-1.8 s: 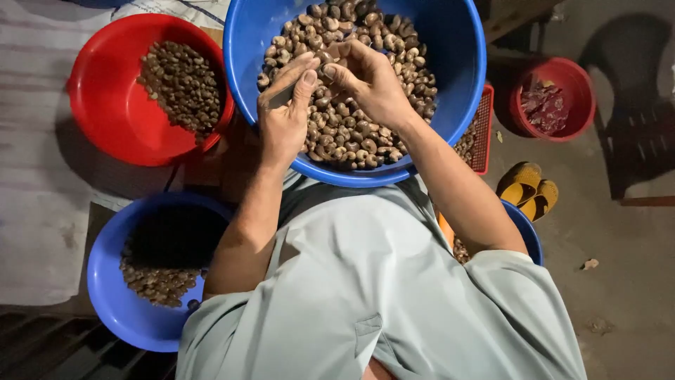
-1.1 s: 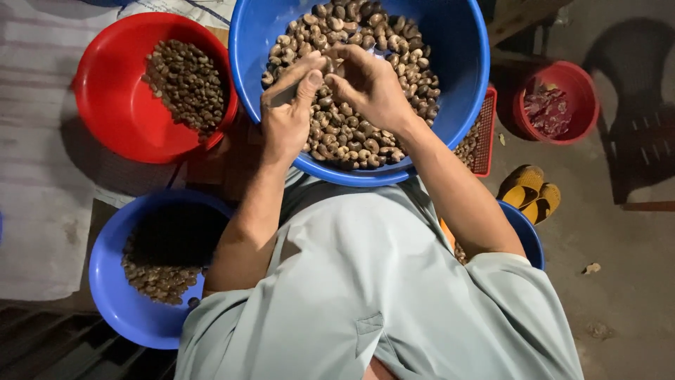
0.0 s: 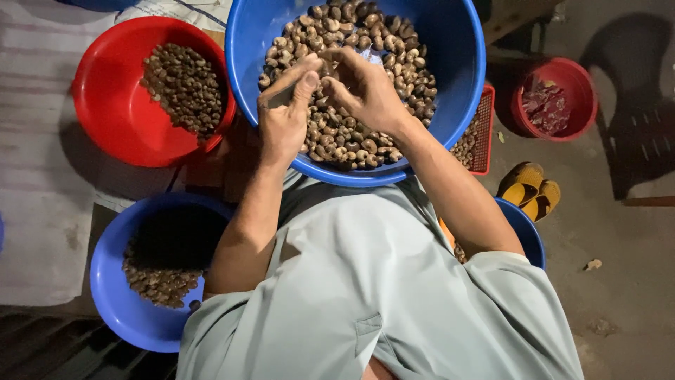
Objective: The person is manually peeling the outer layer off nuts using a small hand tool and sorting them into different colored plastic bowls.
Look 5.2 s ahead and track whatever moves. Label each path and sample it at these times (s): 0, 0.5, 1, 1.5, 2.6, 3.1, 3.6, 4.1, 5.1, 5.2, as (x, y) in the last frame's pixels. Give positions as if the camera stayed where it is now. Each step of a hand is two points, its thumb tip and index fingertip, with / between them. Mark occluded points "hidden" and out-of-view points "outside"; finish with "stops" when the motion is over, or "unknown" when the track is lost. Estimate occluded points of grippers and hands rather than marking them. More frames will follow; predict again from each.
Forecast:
right hand: (327, 81)/(322, 57) (327, 91)/(324, 52) (326, 78)/(318, 77) (340, 60)/(326, 76) (337, 67)/(325, 73) (338, 67)/(325, 69) (339, 65)/(326, 67) (459, 55)/(456, 43) (512, 206)/(510, 208) (519, 192)/(527, 189)

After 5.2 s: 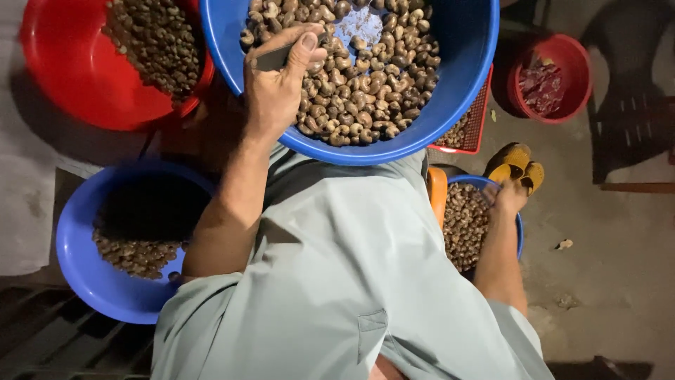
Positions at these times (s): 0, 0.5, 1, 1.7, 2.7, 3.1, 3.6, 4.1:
small dark peeling blade: (273, 58) (272, 61) (274, 64) outside outside outside outside outside
left hand: (312, 40)/(317, 27) (311, 42)/(316, 25) (315, 48)/(320, 33) outside outside outside outside outside
right hand: (508, 179)/(515, 176) (420, 7)/outside (355, 16)/(347, 5) outside outside outside (359, 9)/outside (351, 3)/outside

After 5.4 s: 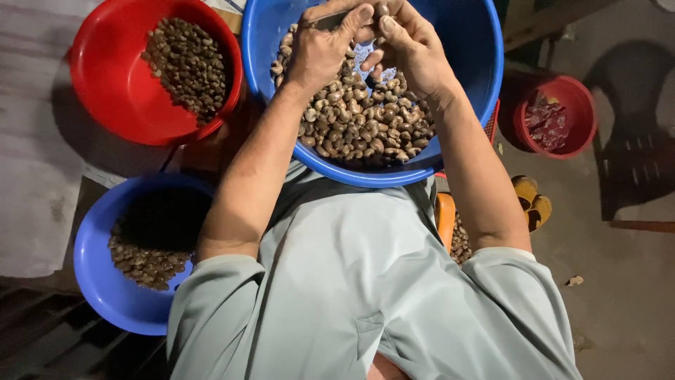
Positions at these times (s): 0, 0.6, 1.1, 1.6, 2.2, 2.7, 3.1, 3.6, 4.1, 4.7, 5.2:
small dark peeling blade: (330, 20) (338, 26) (338, 25) (324, 16) (300, 22) (312, 23) (317, 21) (318, 21) (328, 26) (332, 25) (323, 20)
left hand: (367, 14)/(371, 2) (379, 21)/(384, 7) (374, 21)/(380, 8) (347, 4)/(352, 14) (324, 6)/(323, 9) (335, 6)/(336, 18) (340, 4)/(339, 19) (347, 9)/(356, 3) (365, 16)/outside (368, 18)/(375, 0) (361, 9)/outside
right hand: (386, 23)/(373, 13) (387, 21)/(379, 18) (371, 41)/(370, 12) (361, 41)/(363, 34) (309, 84)/(314, 86) (294, 104)/(293, 99) (315, 98)/(324, 98) (377, 14)/(372, 14) (377, 9)/(371, 5) (367, 17)/(359, 6) (370, 15)/(361, 10)

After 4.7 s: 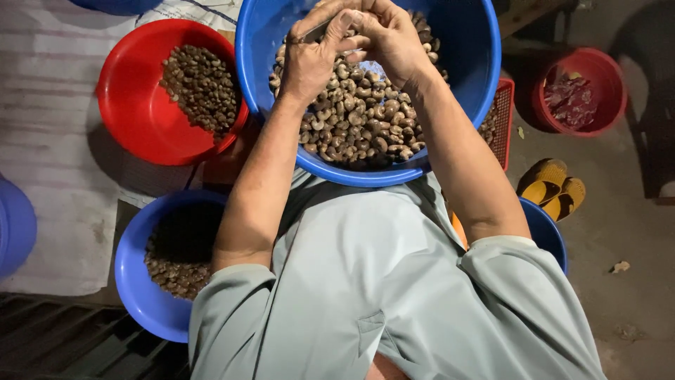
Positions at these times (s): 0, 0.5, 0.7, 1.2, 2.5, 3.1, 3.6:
left hand: (349, 21)/(356, 2) (341, 13)/(348, 2) (338, 12)/(344, 2) (338, 15)/(348, 8) (338, 19)/(346, 16) (343, 23)/(349, 12) (345, 23)/(349, 12)
right hand: (353, 18)/(345, 9) (355, 16)/(347, 12) (355, 17)/(347, 14) (350, 24)/(342, 19) (353, 22)/(347, 22) (343, 39)/(352, 19) (346, 32)/(348, 22)

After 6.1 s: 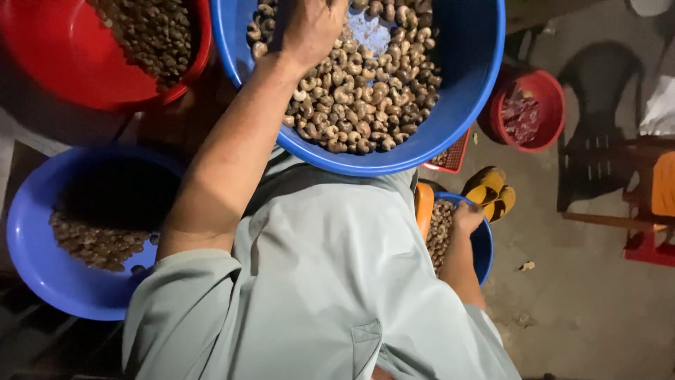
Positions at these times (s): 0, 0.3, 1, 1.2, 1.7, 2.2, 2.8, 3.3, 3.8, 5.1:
small dark peeling blade: hidden outside (349, 1) (344, 3) outside outside outside outside outside outside
right hand: (469, 197)/(476, 200) (545, 103)/(564, 90) (384, 22)/(380, 5) (379, 8)/outside outside outside (368, 1)/outside (367, 0)/outside (367, 2)/outside outside

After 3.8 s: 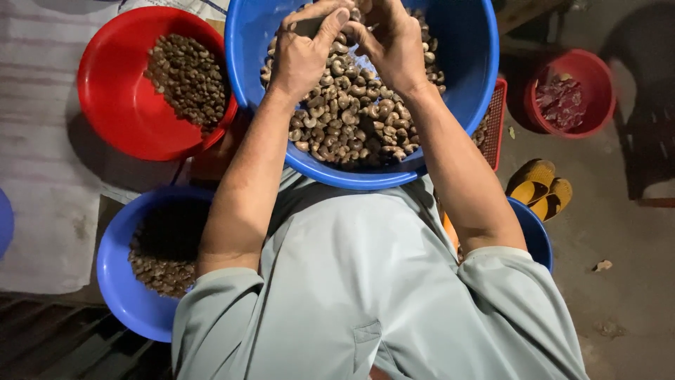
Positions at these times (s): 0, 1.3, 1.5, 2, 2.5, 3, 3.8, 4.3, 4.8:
left hand: (346, 15)/(352, 2) (350, 14)/(355, 7) (339, 8)/(345, 17) (341, 10)/(344, 27) (339, 9)/(347, 17) (339, 8)/(347, 5) unknown
right hand: (345, 28)/(361, 10) (359, 18)/(354, 22) (356, 25)/(355, 24) (358, 21)/(350, 19) (363, 18)/(351, 18) (369, 13)/(356, 16) (548, 88)/(558, 77) (479, 208)/(476, 215) (537, 166)/(542, 165)

